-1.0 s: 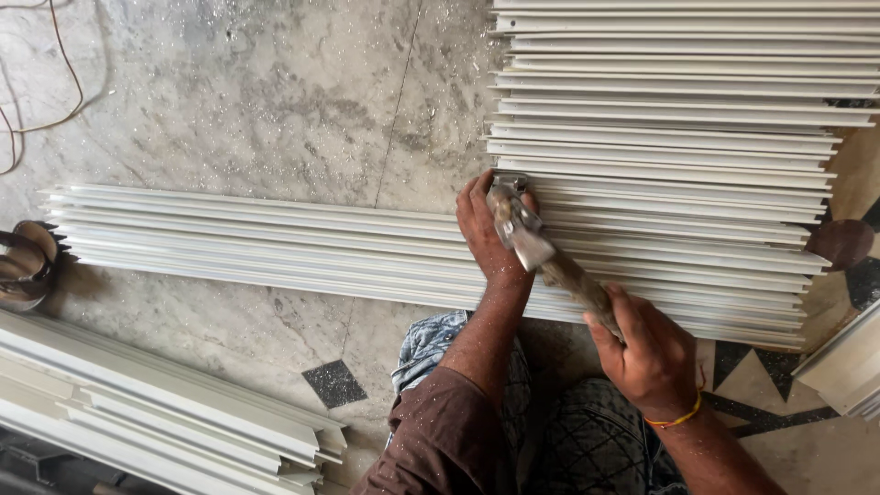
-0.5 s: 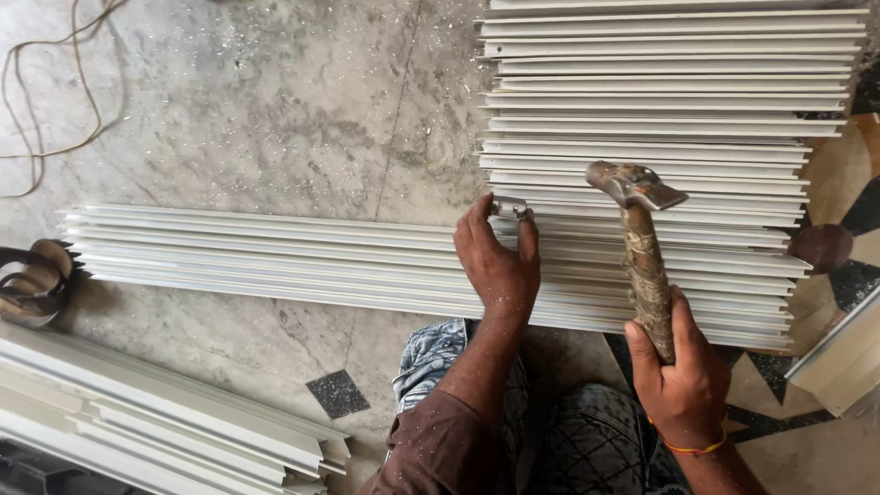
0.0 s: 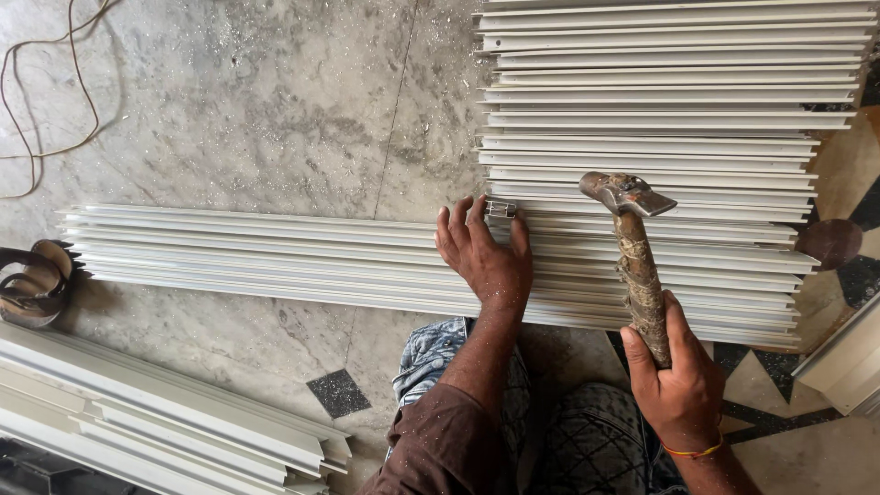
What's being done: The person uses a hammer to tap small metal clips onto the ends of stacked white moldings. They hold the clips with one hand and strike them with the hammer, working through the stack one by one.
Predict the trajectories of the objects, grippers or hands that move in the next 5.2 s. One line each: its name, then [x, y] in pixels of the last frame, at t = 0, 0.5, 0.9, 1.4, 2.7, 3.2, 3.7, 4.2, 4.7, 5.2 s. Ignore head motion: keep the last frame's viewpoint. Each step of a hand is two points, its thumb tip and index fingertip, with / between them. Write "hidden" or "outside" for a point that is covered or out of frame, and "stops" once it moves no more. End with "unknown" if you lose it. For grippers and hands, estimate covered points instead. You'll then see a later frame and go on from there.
hammer with worn wooden handle: [635, 256] [633, 250] [627, 249] [600, 249] [617, 263] [653, 274] [648, 271] [641, 271] [638, 270] [613, 271]
small metal clip: [500, 209] [502, 205] [501, 205] [501, 204] [500, 210] [492, 224] stops
left hand: [515, 222]/[480, 198] [518, 217]/[475, 192] [516, 217]/[478, 193] [516, 216]/[479, 194] [520, 217]/[481, 193] [508, 235]/[469, 216] stops
right hand: [626, 332]/[663, 290] [625, 329]/[661, 286] [618, 325]/[654, 282] [606, 327]/[638, 285] [632, 332]/[665, 292] [652, 350]/[685, 311] [648, 346]/[682, 306] [644, 346]/[676, 305] [641, 345]/[673, 304] [626, 346]/[657, 304]

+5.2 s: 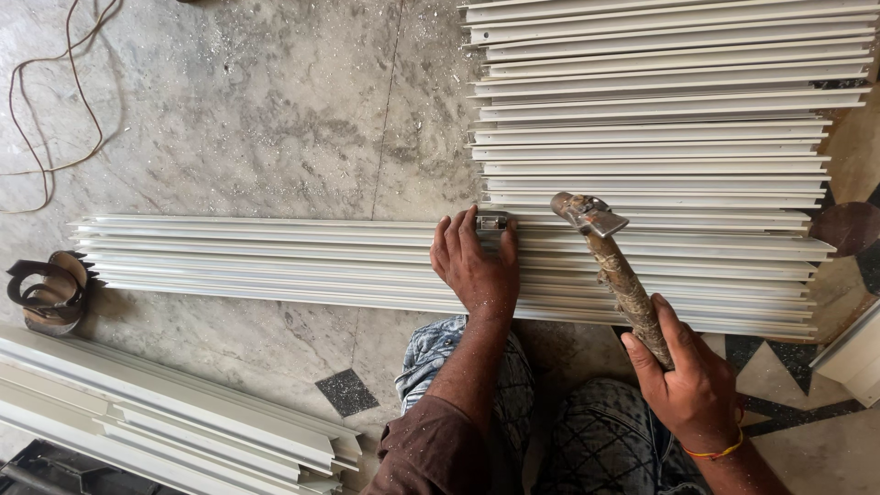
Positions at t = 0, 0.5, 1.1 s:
hammer with worn wooden handle: [613, 265] [530, 311] [612, 265]
right hand: [628, 341]/[658, 297] [598, 364]/[605, 325] [637, 333]/[665, 291]

